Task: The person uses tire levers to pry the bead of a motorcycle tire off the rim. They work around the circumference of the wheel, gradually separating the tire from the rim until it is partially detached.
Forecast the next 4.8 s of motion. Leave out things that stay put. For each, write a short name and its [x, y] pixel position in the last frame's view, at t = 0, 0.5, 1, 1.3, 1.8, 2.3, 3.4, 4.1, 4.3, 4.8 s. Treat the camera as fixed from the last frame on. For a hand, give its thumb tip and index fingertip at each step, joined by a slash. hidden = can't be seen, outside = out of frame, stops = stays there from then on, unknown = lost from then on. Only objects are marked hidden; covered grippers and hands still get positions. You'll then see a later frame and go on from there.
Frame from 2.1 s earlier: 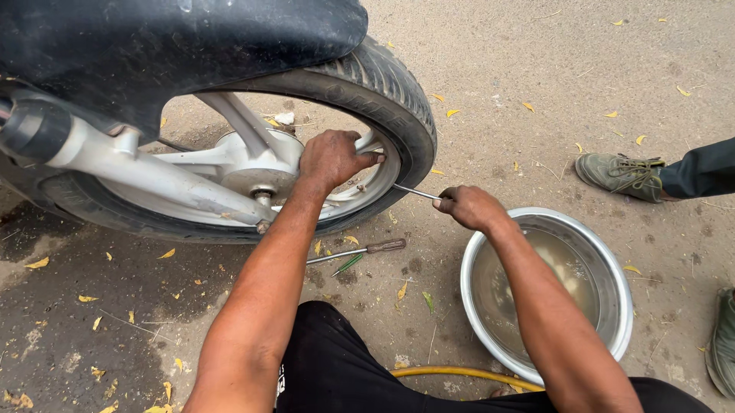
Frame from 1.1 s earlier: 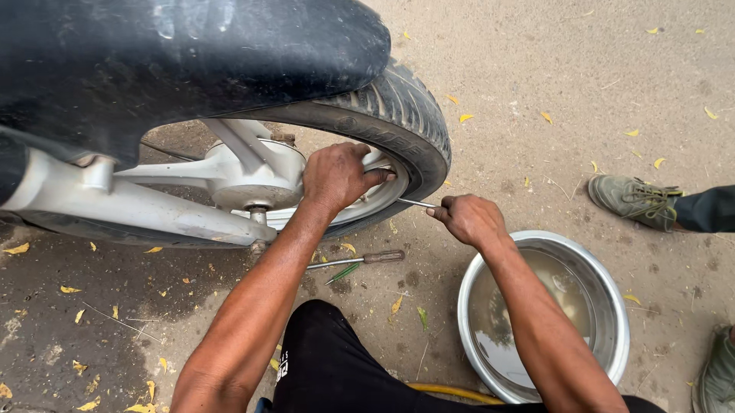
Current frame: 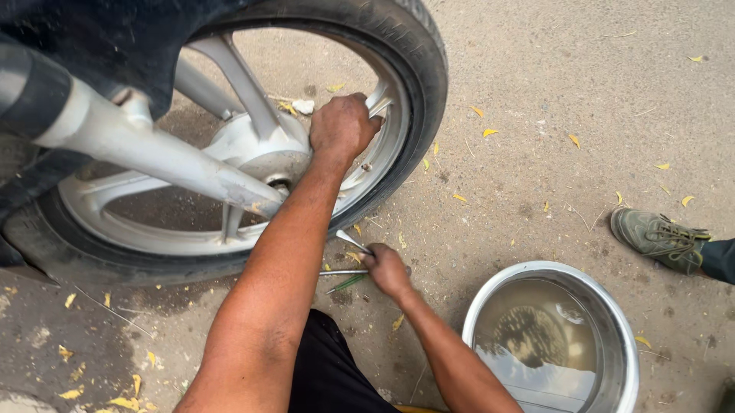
red-handled tire lever: [364, 249] [409, 258] stops
motorcycle wheel with black tire: [264, 155] [268, 159] [262, 157] [275, 153] [280, 144] [280, 168] [306, 167] [295, 177] stops
left hand: [383, 124]/[364, 115] [374, 118]/[362, 117] [362, 152]/[361, 149] [369, 151]/[370, 144] [260, 253]/[257, 241] [267, 271]/[263, 263] [319, 253]/[320, 247] [316, 269]/[314, 253] [315, 268]/[313, 256] [319, 262]/[314, 256]
right hand: [352, 243]/[360, 247] [411, 129]/[378, 131] [389, 198]/[364, 190] [378, 218]/[380, 213] [288, 260]/[299, 229] [292, 279]/[296, 251] [366, 241]/[367, 226] [326, 259]/[325, 249] [324, 258]/[324, 249] [324, 266]/[316, 250]

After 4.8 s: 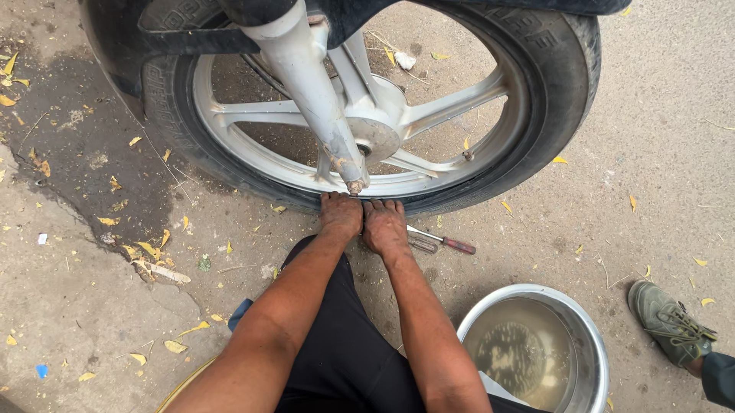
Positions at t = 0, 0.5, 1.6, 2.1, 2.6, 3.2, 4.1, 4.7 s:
motorcycle wheel with black tire: [370, 122] [363, 122] [349, 117] [348, 118] [342, 123] [343, 120] [347, 128] [351, 117]
left hand: [356, 210]/[353, 204] [352, 212]/[359, 186] [359, 207]/[361, 199] [365, 200]/[356, 197] [358, 199]/[358, 195] [372, 194]/[360, 189] [365, 189]/[356, 194] [347, 222]/[338, 191]
right hand: [365, 214]/[362, 197] [360, 207]/[360, 183] [410, 169]/[401, 196] [390, 190]/[386, 196] [385, 194]/[383, 203] [690, 333]/[692, 337] [570, 113]/[574, 80] [581, 87]/[564, 80]

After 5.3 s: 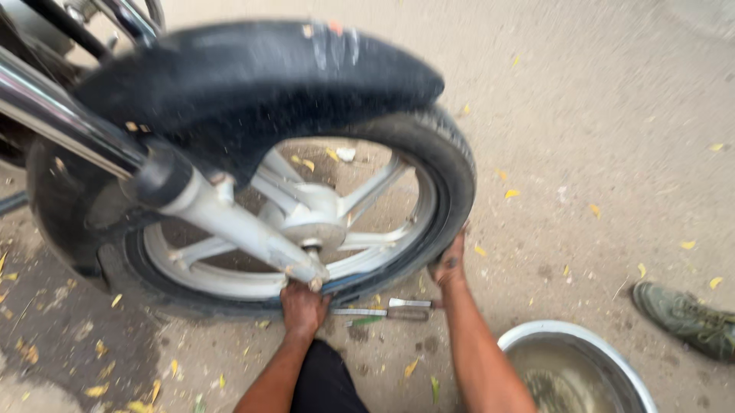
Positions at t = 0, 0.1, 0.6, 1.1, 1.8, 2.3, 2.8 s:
black rubber inner tube: hidden hidden [420, 200] [421, 211] [422, 224] [414, 227] [412, 224]
left hand: [337, 290]/[318, 279] [341, 283]/[320, 270] [426, 215]/[416, 221] [421, 228]/[409, 227] [409, 252]/[395, 250] [412, 255]/[391, 247] [405, 249]/[405, 241]
right hand: [470, 211]/[438, 203] [461, 211]/[438, 202] [463, 78]/[449, 87] [464, 81]/[462, 99] [481, 105]/[465, 123] [474, 107]/[459, 127] [467, 106]/[463, 118]

